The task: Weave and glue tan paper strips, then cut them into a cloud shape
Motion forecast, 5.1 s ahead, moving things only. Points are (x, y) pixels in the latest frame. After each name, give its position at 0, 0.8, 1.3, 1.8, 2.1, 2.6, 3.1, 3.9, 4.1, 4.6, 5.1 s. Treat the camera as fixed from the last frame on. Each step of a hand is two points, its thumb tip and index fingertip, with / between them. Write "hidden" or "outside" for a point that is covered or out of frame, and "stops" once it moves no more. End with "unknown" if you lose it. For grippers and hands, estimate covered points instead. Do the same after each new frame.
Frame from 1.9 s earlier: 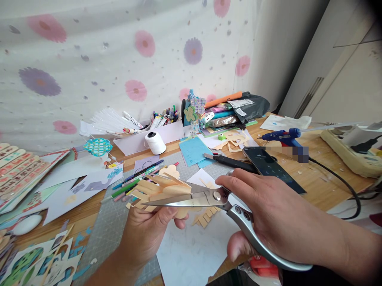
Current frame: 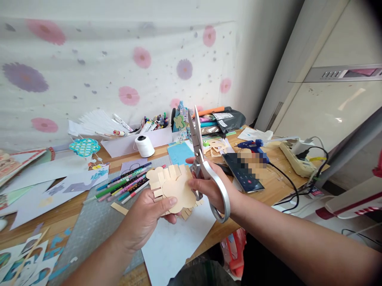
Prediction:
large silver scissors: (201, 161) (231, 167) (213, 204) (188, 230) (188, 228) (190, 224) (196, 224) (198, 226) (200, 225) (199, 226) (203, 227)
tan woven paper cloud piece: (172, 188) (189, 179) (151, 183) (139, 187) (138, 187) (136, 187) (131, 190) (139, 190) stops
left hand: (178, 196)/(180, 191) (206, 179)/(208, 193) (170, 180)/(173, 197) (157, 185)/(165, 203) (155, 185)/(164, 205) (154, 185)/(161, 206) (149, 187)/(155, 210) (157, 190)/(162, 219) (157, 192)/(160, 220) (157, 193)/(160, 218) (157, 193)/(151, 228)
right hand: (189, 184)/(187, 164) (207, 181)/(209, 158) (211, 221)/(195, 207) (184, 265)/(168, 239) (181, 259)/(171, 238) (185, 246)/(177, 236) (190, 251)/(189, 238) (208, 262)/(181, 236) (207, 256)/(185, 226) (206, 257)/(185, 240) (208, 263)/(200, 246)

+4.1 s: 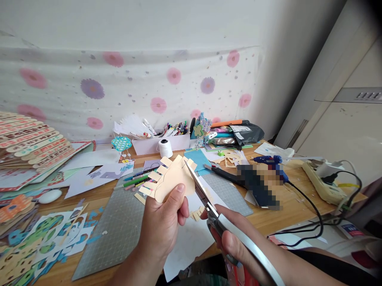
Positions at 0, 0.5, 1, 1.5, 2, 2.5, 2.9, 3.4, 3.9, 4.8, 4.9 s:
large silver scissors: (216, 217) (217, 216) (220, 216) (226, 217) (227, 215) (222, 217) (217, 218) (224, 226) (212, 222) (210, 224) (209, 223)
tan woven paper cloud piece: (169, 180) (170, 180) (169, 180) (171, 180) (175, 178) (173, 179) (170, 181) (173, 186) (177, 191) stops
left hand: (182, 184)/(183, 207) (182, 184)/(183, 205) (183, 184)/(176, 211) (183, 188)/(172, 209) (184, 189)/(174, 201) (183, 188)/(167, 208) (185, 186)/(170, 211) (183, 196)/(161, 222) (189, 196)/(184, 230) (191, 193)/(186, 224) (190, 194)/(184, 224)
right hand: (223, 239)/(202, 217) (223, 237)/(202, 227) (225, 237)/(215, 235) (236, 245)/(219, 233) (238, 244)/(228, 238) (235, 248)/(217, 236) (235, 253)/(204, 228) (246, 256)/(211, 232) (226, 263)/(194, 223) (219, 268)/(191, 229) (214, 260)/(189, 225)

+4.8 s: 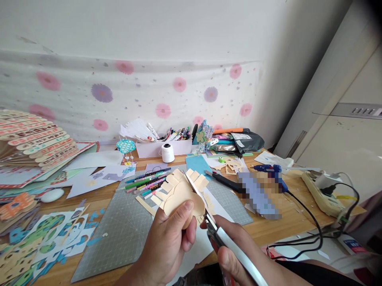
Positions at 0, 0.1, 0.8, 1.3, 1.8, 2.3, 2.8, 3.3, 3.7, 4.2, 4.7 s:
large silver scissors: (214, 227) (212, 226) (208, 214) (225, 203) (220, 196) (221, 195) (223, 195) (215, 193) (203, 183) (212, 199) hidden
tan woven paper cloud piece: (182, 195) (181, 195) (168, 190) (176, 188) (177, 190) (195, 206) (193, 202) (183, 193) (173, 189) (169, 186) (177, 201)
left hand: (196, 197)/(189, 227) (195, 197)/(188, 227) (179, 195)/(169, 213) (180, 194)/(173, 198) (182, 198)/(173, 201) (201, 216)/(194, 222) (201, 208)/(187, 215) (192, 199)/(182, 206) (180, 192)/(174, 203) (176, 189)/(169, 202) (182, 201)/(187, 208)
right hand: (223, 268)/(195, 232) (218, 260)/(192, 229) (205, 228)/(204, 224) (214, 203)/(222, 202) (219, 200)/(221, 192) (211, 199)/(208, 186) (279, 212)/(272, 212) (228, 209)/(223, 201) (211, 207)/(210, 186) (240, 236)/(224, 207) unknown

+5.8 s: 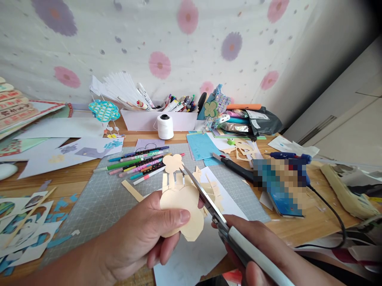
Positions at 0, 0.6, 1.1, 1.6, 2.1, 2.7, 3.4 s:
large silver scissors: (227, 231) (235, 239) (241, 240) (237, 195) (261, 192) hidden hidden
tan woven paper cloud piece: (181, 208) (180, 215) (180, 219) (190, 227) (210, 228) (192, 164) (198, 179)
left hand: (194, 212)/(194, 224) (192, 221)/(201, 221) (185, 228)/(199, 231) (193, 237)/(203, 240) (227, 241)/(203, 254) (212, 166)/(202, 179) (213, 191)/(204, 200)
right hand: outside/(211, 246) outside/(219, 235) outside/(232, 244) (210, 220)/(213, 189) (227, 218)/(220, 186) (361, 285)/(282, 242) unknown

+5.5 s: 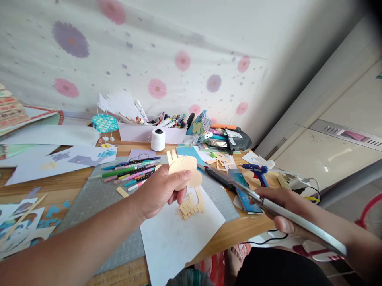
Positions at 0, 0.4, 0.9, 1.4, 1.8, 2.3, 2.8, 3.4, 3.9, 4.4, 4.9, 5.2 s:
large silver scissors: (263, 203) (234, 207) (236, 192) (225, 178) (235, 177) (231, 203) (231, 210) (230, 210) (233, 209) (234, 212) (226, 213) (219, 215)
tan woven paper cloud piece: (184, 169) (192, 186) (194, 195) (200, 199) (199, 183) (185, 168) (188, 175) (190, 175) (191, 176) stops
left hand: (194, 173)/(182, 191) (202, 186)/(185, 205) (204, 197)/(201, 210) (206, 204)/(196, 217) (210, 190)/(206, 192) (196, 177)/(192, 181) (199, 184)/(196, 188) (200, 183)/(198, 189) (202, 185)/(197, 195) (207, 188)/(198, 195) (207, 183)/(200, 201) (205, 182)/(204, 201)
right hand: (273, 219)/(248, 201) (254, 236)/(222, 212) (243, 209)/(224, 195) (212, 196)/(208, 179) (211, 187)/(214, 172) (245, 227)/(216, 207) (243, 229)/(213, 218) (239, 232)/(209, 212) (246, 233)/(216, 217) (249, 241)/(226, 227) (244, 243)/(209, 212) (239, 249)/(200, 221)

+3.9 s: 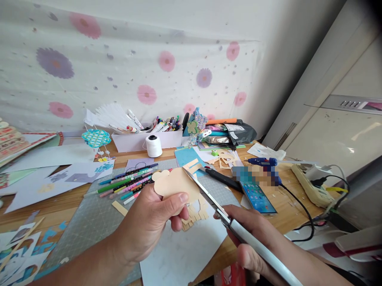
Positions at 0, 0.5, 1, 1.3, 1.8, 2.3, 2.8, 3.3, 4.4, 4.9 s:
large silver scissors: (229, 222) (233, 224) (220, 228) (211, 231) (211, 232) (213, 228) (220, 224) (231, 220) (223, 189) (238, 202)
tan woven paper cloud piece: (177, 185) (178, 188) (177, 186) (175, 187) (173, 187) (177, 189) (178, 191) (182, 194) (180, 193) (171, 203)
left hand: (190, 195)/(185, 207) (192, 200)/(184, 209) (192, 193)/(187, 215) (189, 193)/(189, 217) (190, 196)/(190, 221) (191, 195)/(190, 218) (192, 198)/(188, 218) (196, 203)/(184, 222) (193, 201)/(187, 203) (183, 215)/(181, 206)
right hand: (242, 259)/(212, 231) (249, 269)/(227, 241) (239, 275)/(205, 225) (233, 283)/(195, 237) (221, 274)/(194, 228) (220, 271)/(193, 225) (229, 263)/(202, 226) (247, 262)/(224, 233) (215, 198)/(218, 187) (182, 199)/(189, 202)

